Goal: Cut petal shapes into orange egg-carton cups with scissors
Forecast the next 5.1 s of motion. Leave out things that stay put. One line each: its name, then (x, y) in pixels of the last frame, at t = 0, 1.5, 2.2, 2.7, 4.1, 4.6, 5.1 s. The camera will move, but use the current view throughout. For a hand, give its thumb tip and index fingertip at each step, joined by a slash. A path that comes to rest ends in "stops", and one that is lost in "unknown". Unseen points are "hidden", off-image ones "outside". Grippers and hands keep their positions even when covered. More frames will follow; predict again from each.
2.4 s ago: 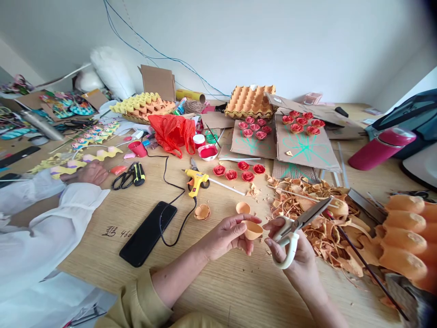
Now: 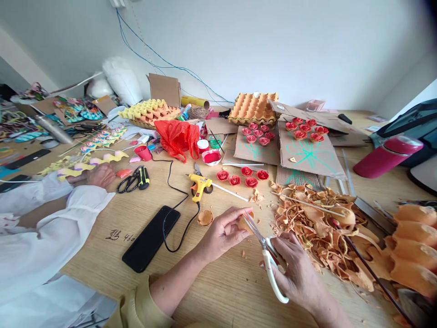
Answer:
white-handled scissors: (267, 250) (276, 242) (264, 245) (263, 245) (276, 239) (280, 239) (287, 234)
orange egg-carton cup: (246, 221) (244, 218) (240, 220) (241, 224) (244, 219) (242, 224) (235, 215)
left hand: (251, 233)/(254, 211) (245, 230)/(241, 219) (248, 231)/(249, 211) (252, 238)/(251, 216) (248, 231)/(247, 210) (251, 239)/(247, 215) (239, 222)/(240, 209)
right hand: (263, 258)/(276, 267) (269, 247)/(269, 250) (262, 253)/(273, 259) (263, 252)/(273, 257) (272, 244)/(279, 256) (273, 244)/(279, 253) (278, 241)/(274, 239)

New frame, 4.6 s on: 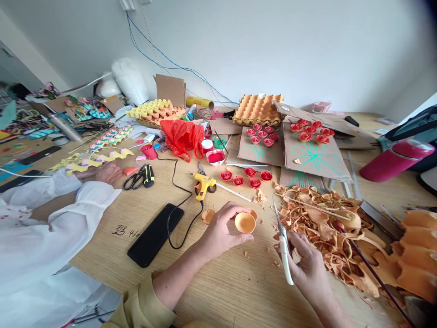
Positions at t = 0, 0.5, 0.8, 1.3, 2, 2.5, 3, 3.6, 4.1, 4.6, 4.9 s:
white-handled scissors: (283, 241) (291, 236) (291, 238) (295, 239) (301, 251) (287, 239) (291, 255) (295, 249) (276, 256) (271, 260) (270, 260)
orange egg-carton cup: (245, 223) (238, 214) (236, 212) (233, 212) (231, 211) (235, 210) (251, 223) (254, 224) (244, 224) (248, 224) (250, 227)
left hand: (254, 239)/(251, 215) (242, 222)/(244, 209) (238, 218)/(241, 207) (238, 221)/(236, 206) (226, 210)/(226, 207) (234, 217)/(234, 216) (245, 225)/(252, 220) (254, 227)/(250, 227) (244, 222)/(241, 222) (245, 216)/(250, 225) (247, 217)/(255, 227)
right hand: (276, 245)/(282, 254) (281, 242)/(277, 240) (282, 243)/(278, 246) (299, 241)/(281, 245) (296, 253)/(291, 264) (283, 242)/(273, 247) (306, 259)/(282, 289) (290, 254)/(277, 258) (267, 264)/(272, 273) (264, 271)/(263, 273) (263, 269)/(264, 273)

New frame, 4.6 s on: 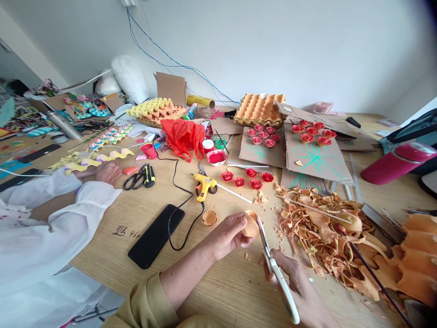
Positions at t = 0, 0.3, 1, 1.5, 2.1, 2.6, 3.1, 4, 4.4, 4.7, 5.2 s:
white-handled scissors: (272, 262) (272, 262) (275, 265) (276, 265) (277, 266) (275, 266) (282, 258) (277, 261) (273, 271) stops
orange egg-carton cup: (250, 227) (252, 230) (256, 233) (254, 234) (252, 235) (250, 235) (245, 220) (244, 232) (247, 238) stops
left hand: (247, 219)/(251, 227) (249, 220)/(256, 230) (256, 226)/(251, 234) (256, 229)/(251, 234) (263, 243)/(253, 236) (262, 245)/(252, 237) (243, 225)/(247, 225) (249, 230)/(246, 231) (251, 234)/(249, 237) (252, 233)/(246, 237) (252, 234)/(243, 237)
right hand: (266, 273)/(264, 275) (264, 271)/(265, 275) (270, 276)/(266, 275) (271, 278)/(272, 283) (273, 281)/(265, 275) (271, 279)/(273, 288) (275, 271)/(274, 278) (270, 273)/(271, 282) (268, 285)/(262, 282) (268, 286)/(264, 286) (270, 289)/(274, 297)

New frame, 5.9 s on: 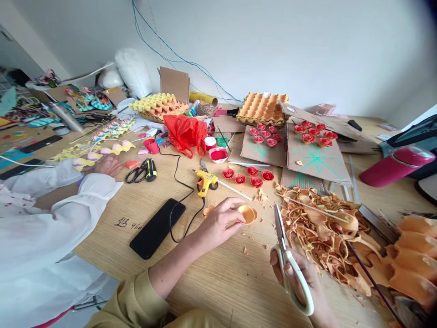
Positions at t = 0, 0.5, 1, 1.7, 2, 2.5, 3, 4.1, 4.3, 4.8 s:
white-handled scissors: (286, 255) (280, 257) (278, 257) (290, 265) (317, 254) (306, 253) (293, 252) (268, 247) stops
orange egg-carton cup: (246, 215) (236, 209) (231, 210) (229, 210) (229, 210) (231, 210) (237, 215) (251, 226) (253, 230) (253, 231)
left hand: (243, 224)/(245, 225) (234, 216)/(232, 211) (232, 222)/(228, 212) (275, 239)/(288, 242) (270, 248)/(272, 253) (232, 217)/(236, 204) (243, 225)/(248, 207) (256, 241)/(253, 218) (259, 245)/(255, 221) (260, 247)/(256, 222)
right hand: (282, 266)/(273, 274) (278, 270)/(272, 280) (277, 272)/(271, 280) (307, 282)/(278, 292) (291, 271)/(283, 262) unknown

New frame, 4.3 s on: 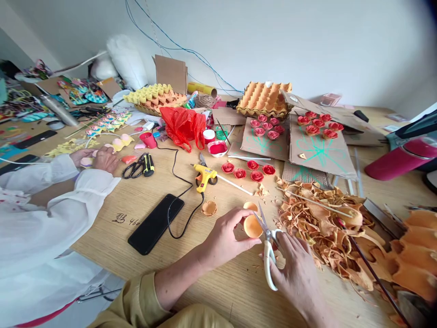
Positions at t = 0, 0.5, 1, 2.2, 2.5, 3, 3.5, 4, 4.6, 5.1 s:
white-handled scissors: (269, 242) (270, 244) (272, 247) (279, 247) (279, 249) (277, 254) (276, 250) (284, 250) (293, 247) (268, 294)
orange egg-carton cup: (253, 227) (253, 228) (252, 225) (246, 221) (245, 220) (242, 222) (247, 219) (246, 222) (231, 202) (231, 202)
left hand: (259, 241)/(255, 217) (260, 243)/(256, 218) (256, 242)/(253, 214) (252, 238)/(255, 208) (251, 237)/(253, 210) (245, 238)/(253, 217) (253, 236)/(256, 214) (252, 240)/(251, 212) (230, 210)/(237, 195) (232, 210)/(233, 200)
right hand: (265, 250)/(273, 254) (266, 253)/(275, 257) (269, 253)/(279, 265) (276, 260)/(265, 260) (277, 262)/(267, 262) (285, 266)/(264, 275) (275, 261)/(263, 267) (284, 261)/(266, 260) (292, 259)/(274, 258) (264, 307)/(275, 312)

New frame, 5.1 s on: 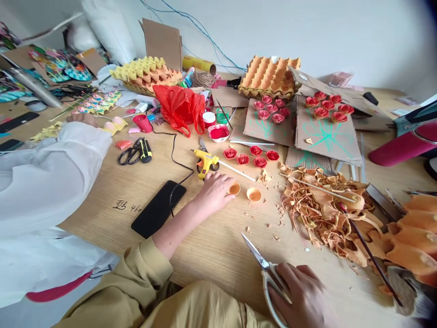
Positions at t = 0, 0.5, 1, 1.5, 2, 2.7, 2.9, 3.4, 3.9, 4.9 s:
white-handled scissors: (269, 272) (277, 267) (283, 255) (287, 247) (304, 240) (287, 221) (287, 221) (285, 222) (283, 225) (296, 224)
orange egg-carton cup: (234, 189) (234, 188) (234, 188) (234, 188) (234, 188) (236, 192) (238, 195) (253, 193) (235, 192) (269, 218)
orange egg-carton cup: (254, 195) (254, 195) (254, 195) (254, 195) (254, 195) (254, 195) (254, 195) (254, 195) (237, 194) (279, 221)
left hand: (234, 196)/(235, 186) (216, 176)/(219, 168) (206, 172)/(211, 169) (205, 171)/(209, 169) (226, 188)/(228, 182) (237, 198)/(242, 188) (239, 203)/(246, 189) (254, 200)/(261, 189) (236, 201)/(240, 188) (274, 232)/(282, 210)
right hand: (265, 283)/(275, 286) (274, 275)/(283, 280) (280, 266)/(289, 272) (281, 254)/(293, 265) (300, 249)/(310, 255) (285, 228)/(293, 229) (285, 229)/(292, 230) (284, 230)/(292, 230) (284, 233)/(289, 226) (287, 232)/(272, 214)

